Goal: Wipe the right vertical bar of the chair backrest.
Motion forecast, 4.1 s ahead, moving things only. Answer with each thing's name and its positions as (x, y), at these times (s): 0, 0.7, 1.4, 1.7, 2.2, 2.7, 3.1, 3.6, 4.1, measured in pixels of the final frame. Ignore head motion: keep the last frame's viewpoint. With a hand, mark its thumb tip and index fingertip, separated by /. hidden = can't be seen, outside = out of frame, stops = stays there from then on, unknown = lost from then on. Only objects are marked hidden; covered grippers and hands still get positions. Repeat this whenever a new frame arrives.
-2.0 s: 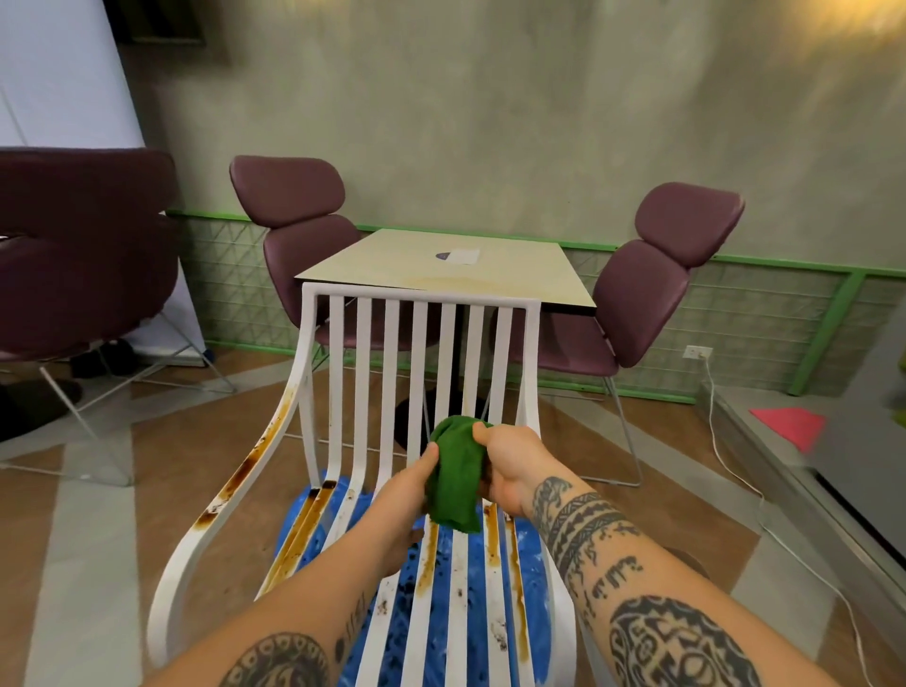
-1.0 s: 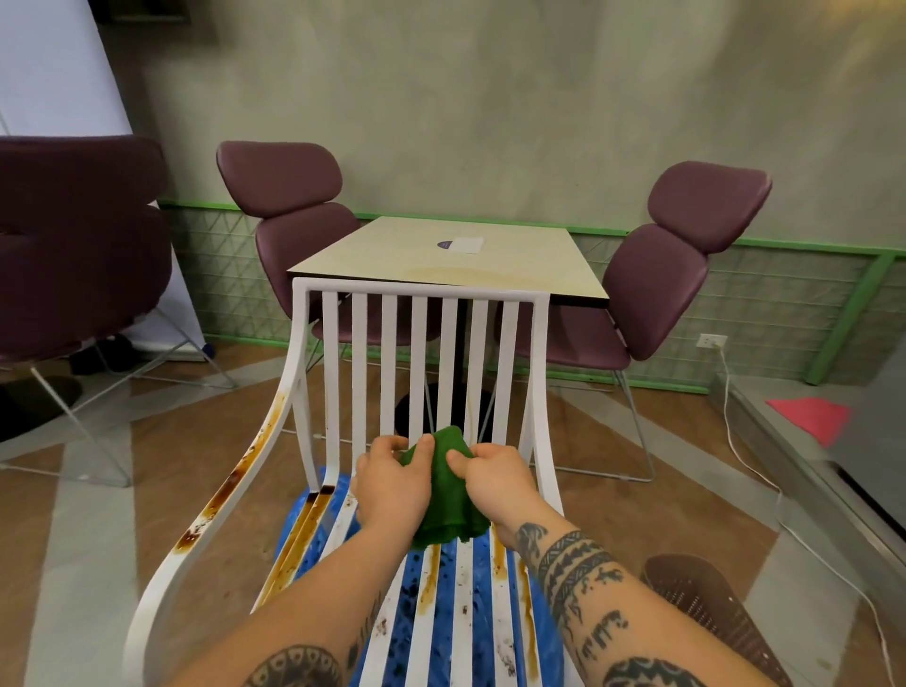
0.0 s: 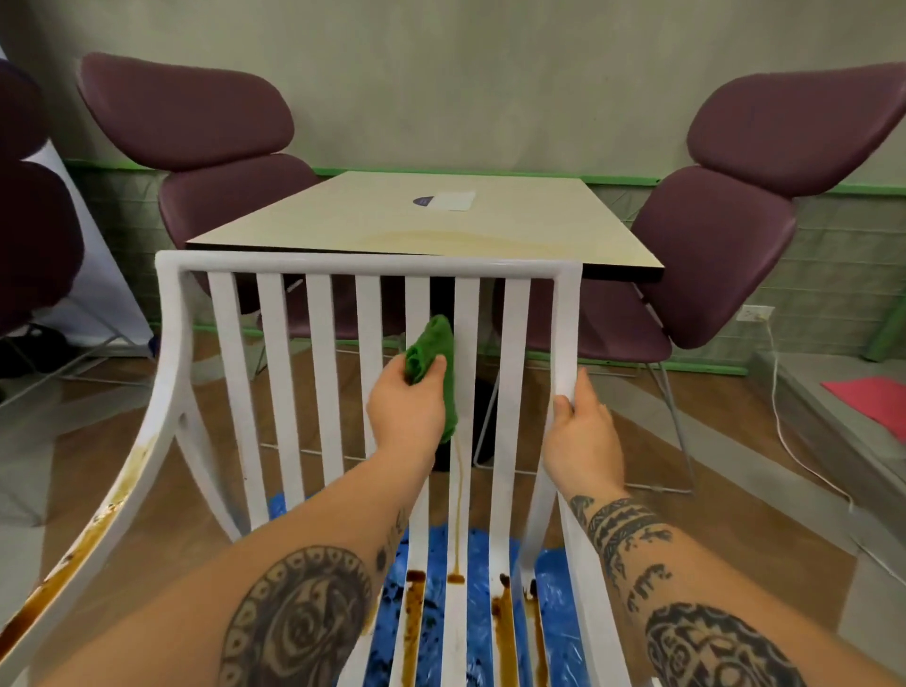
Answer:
green cleaning cloth: (435, 365) (455, 420) (454, 427) (456, 482) (460, 554) (463, 593) (456, 498) (495, 512) (545, 525)
left hand: (437, 353)/(435, 354) (441, 422)/(447, 415) (442, 434)/(440, 418) (445, 493)/(448, 488) (442, 558)/(444, 540) (449, 558)/(445, 560) (448, 466)/(451, 458) (475, 455)/(487, 452) (496, 463)/(507, 474)
right hand: (563, 391)/(586, 368) (568, 403)/(586, 383) (570, 403)/(587, 386) (570, 403)/(587, 385) (569, 404)/(583, 387) (566, 404)/(577, 389) (601, 414)/(581, 432) (548, 460)/(524, 480) (553, 477)/(547, 472)

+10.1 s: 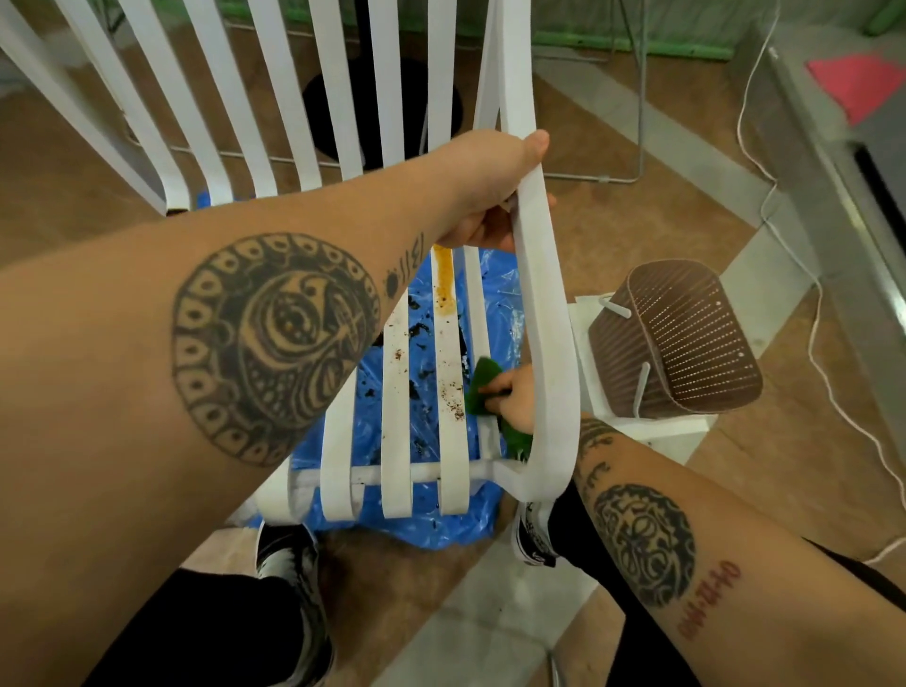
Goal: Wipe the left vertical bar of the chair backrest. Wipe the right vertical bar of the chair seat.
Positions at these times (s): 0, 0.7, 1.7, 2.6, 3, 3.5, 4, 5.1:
green cleaning cloth: hidden (520, 382) (338, 177) (236, 261) (251, 232) (331, 259) (251, 164) (474, 201)

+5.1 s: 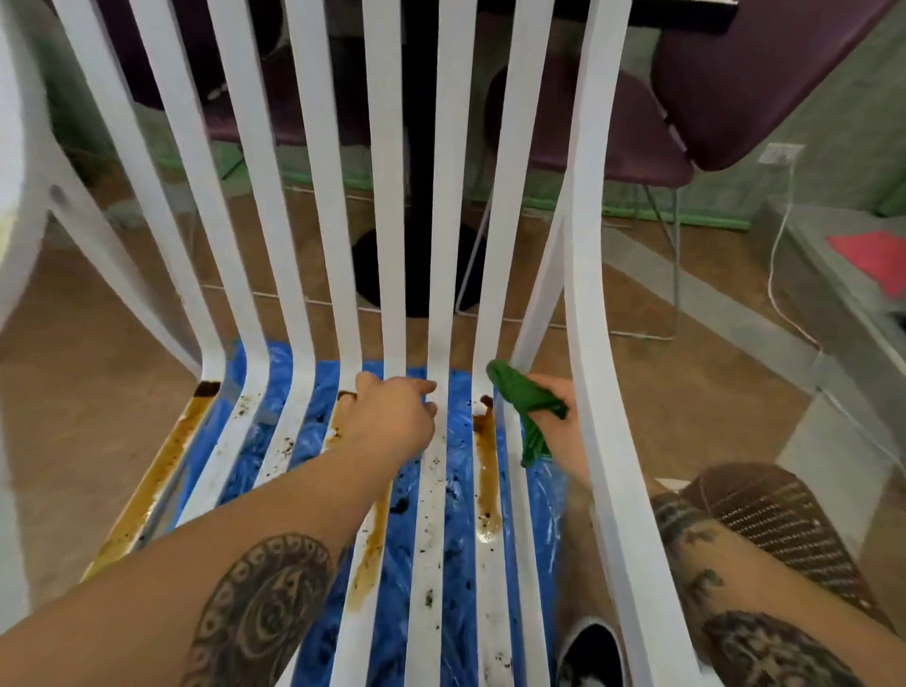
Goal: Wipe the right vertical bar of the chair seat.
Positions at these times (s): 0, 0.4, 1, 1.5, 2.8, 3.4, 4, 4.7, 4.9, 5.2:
green cleaning cloth: (527, 401) (481, 396) (481, 415) (476, 422) (490, 511) (492, 574) (540, 613) (516, 493) (527, 437) (483, 439)
left hand: (433, 395)/(431, 375) (436, 404)/(431, 389) (431, 409)/(429, 400) (430, 405)/(429, 401) (439, 406)/(430, 386) (427, 515)/(425, 491) (470, 559)/(474, 538) (495, 452)/(521, 483) (435, 424)/(441, 446) (410, 463)/(427, 431)
right hand: (531, 410)/(520, 389) (503, 405)/(486, 381) (504, 413)/(473, 402) (497, 429)/(471, 407) (514, 512)/(481, 494) (522, 579)/(482, 552) (542, 565)/(519, 564) (494, 521)/(499, 444) (524, 441)/(502, 417) (483, 454)/(481, 423)

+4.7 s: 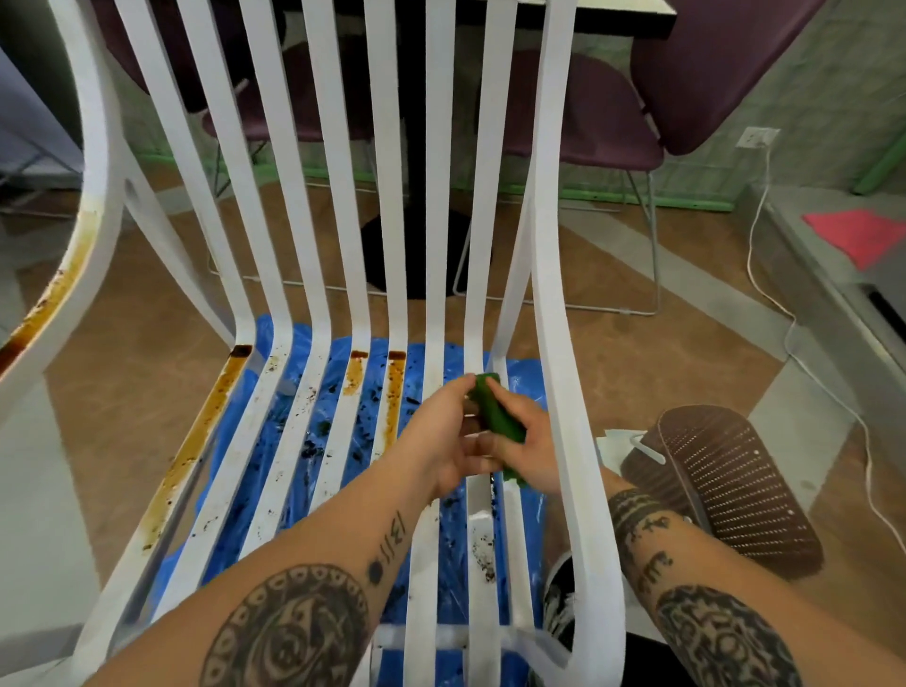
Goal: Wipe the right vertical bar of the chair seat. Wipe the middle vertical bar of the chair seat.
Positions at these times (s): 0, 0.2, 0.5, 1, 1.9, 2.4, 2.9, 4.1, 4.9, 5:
green cleaning cloth: (495, 414) (506, 375) (473, 384) (482, 468) (466, 417) (481, 491) (489, 600) (594, 428) (374, 612) (388, 647)
left hand: (478, 380)/(499, 405) (431, 365)/(436, 381) (412, 402)/(426, 379) (416, 409)/(427, 383) (414, 408)/(422, 396) (413, 458)/(416, 432) (427, 541)/(440, 508) (443, 440)/(466, 444) (286, 488)/(276, 463) (297, 511)/(299, 480)
right hand: (479, 438)/(482, 377) (504, 379)/(486, 359) (472, 395)/(471, 373) (492, 478)/(469, 461) (467, 425)/(457, 405) (480, 493)/(469, 478) (502, 606)/(470, 588) (622, 365)/(562, 353) (374, 620)/(401, 557) (388, 639)/(407, 575)

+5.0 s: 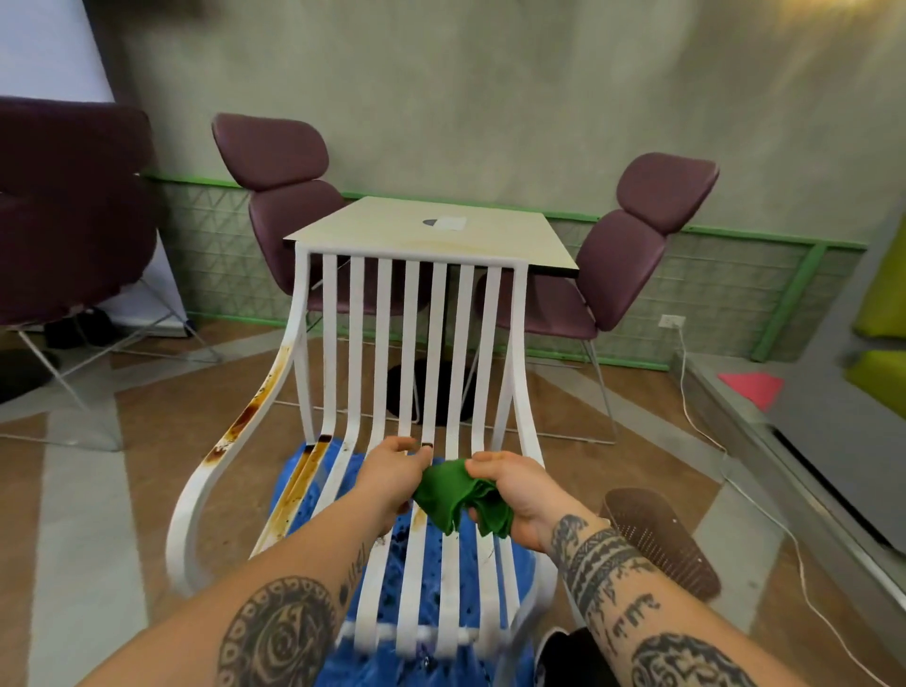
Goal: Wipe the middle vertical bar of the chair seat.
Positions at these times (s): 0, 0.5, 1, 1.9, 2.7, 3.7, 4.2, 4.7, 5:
green cleaning cloth: (459, 496) (457, 530) (440, 532) (471, 466) (475, 536) (442, 583) (437, 608) (436, 575) (441, 532)
left hand: (427, 444)/(421, 442) (460, 515)/(456, 513) (429, 487)/(443, 512) (415, 458)/(419, 448) (405, 501)/(412, 496) (409, 562)/(397, 581) (395, 593)/(396, 587) (405, 557)/(397, 549) (412, 562)/(401, 568)
right hand: (466, 467)/(467, 464) (457, 479)/(471, 484) (445, 503)/(444, 503) (481, 464)/(475, 460) (500, 540)/(484, 525) (466, 583)/(433, 571) (461, 613)/(432, 594) (450, 566)/(436, 549) (461, 526)/(447, 509)

